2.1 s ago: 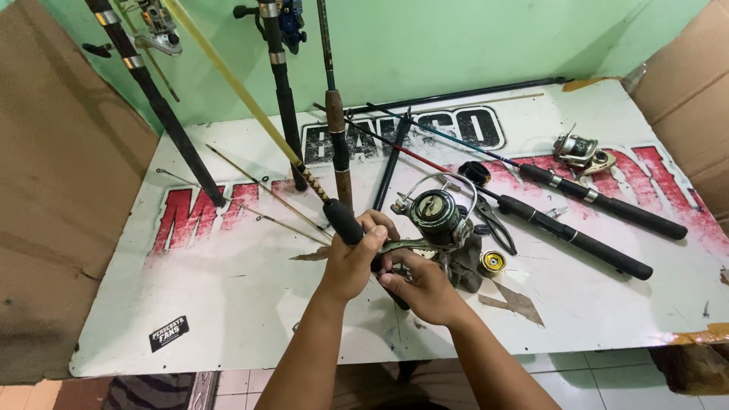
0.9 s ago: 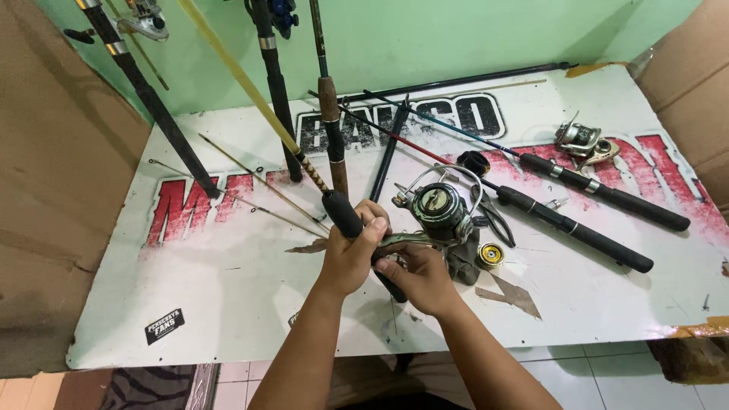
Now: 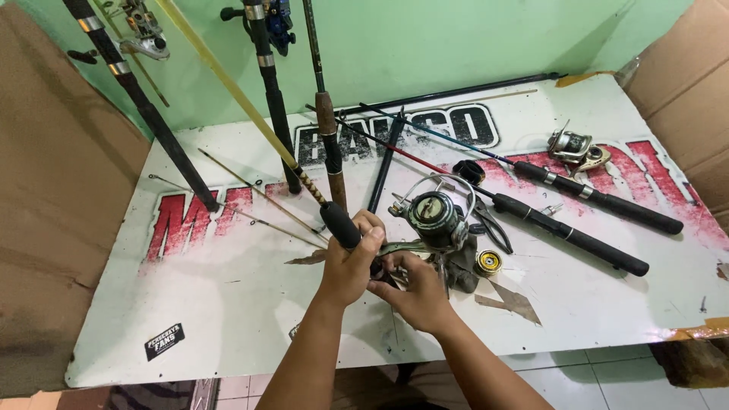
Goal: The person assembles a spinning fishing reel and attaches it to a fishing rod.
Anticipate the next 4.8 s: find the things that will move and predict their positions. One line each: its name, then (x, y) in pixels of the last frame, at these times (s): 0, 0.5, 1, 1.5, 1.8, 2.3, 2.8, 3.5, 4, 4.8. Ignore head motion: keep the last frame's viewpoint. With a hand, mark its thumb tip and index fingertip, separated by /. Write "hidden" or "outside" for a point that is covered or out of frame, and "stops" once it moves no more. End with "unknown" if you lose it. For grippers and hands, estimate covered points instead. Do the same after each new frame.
yellow fishing rod with black grip: (338, 223) (338, 223) (340, 225) (333, 225) (330, 224) (324, 226) (334, 234) (333, 240) (330, 238) (325, 234)
silver spinning reel with dark green spool: (436, 218) (432, 214) (436, 216) (426, 211) (427, 213) (421, 217) (436, 236) (431, 231) (419, 218) (411, 210)
left hand: (377, 232)/(371, 248) (376, 230)/(370, 246) (380, 234)/(372, 250) (372, 231)/(368, 246) (371, 235)/(363, 248) (366, 234)/(358, 249) (372, 240)/(365, 256) (370, 244)/(365, 259) (364, 238)/(360, 253) (361, 231)/(354, 246)
right hand: (372, 286)/(387, 270) (373, 286)/(383, 268) (373, 288)/(380, 273) (369, 288)/(382, 265) (371, 288)/(377, 272) (369, 288)/(372, 270) (371, 290)/(373, 272) (369, 296)/(380, 280) (365, 294)/(372, 281) (363, 285)/(370, 272)

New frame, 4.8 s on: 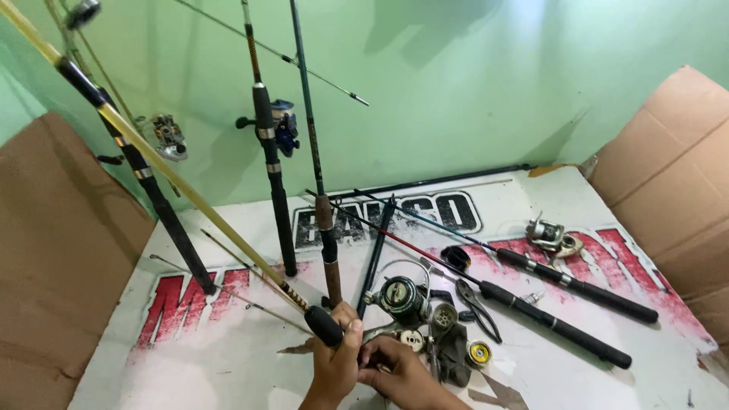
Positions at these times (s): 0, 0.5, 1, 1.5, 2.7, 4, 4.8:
yellow fishing rod with black grip: (322, 325) (323, 326) (318, 325) (334, 329) (328, 325) (320, 295) (310, 292)
silver spinning reel with dark green spool: (403, 301) (403, 300) (396, 293) (409, 299) (405, 297) (391, 270) (389, 270)
left hand: (356, 323)/(350, 338) (355, 320)/(349, 337) (355, 312)/(348, 334) (368, 317)/(358, 338) (365, 315)/(356, 337) (355, 293)/(358, 301) (354, 294)/(358, 302)
right hand: (358, 377)/(364, 362) (355, 375)/(367, 359) (353, 373)/(361, 353) (362, 375)/(373, 363) (360, 374)/(365, 363) (362, 362)/(368, 337) (358, 356)/(366, 332)

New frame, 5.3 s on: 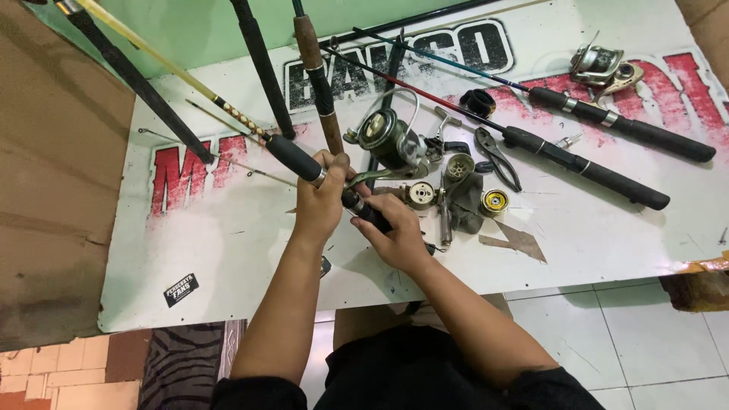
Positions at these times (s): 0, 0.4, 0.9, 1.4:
yellow fishing rod with black grip: (293, 157) (288, 160) (297, 157) (307, 157)
silver spinning reel with dark green spool: (391, 140) (382, 136) (392, 132) (409, 137)
left hand: (344, 157)/(344, 175) (334, 158)/(341, 174) (344, 157)/(347, 175) (362, 164)/(351, 185)

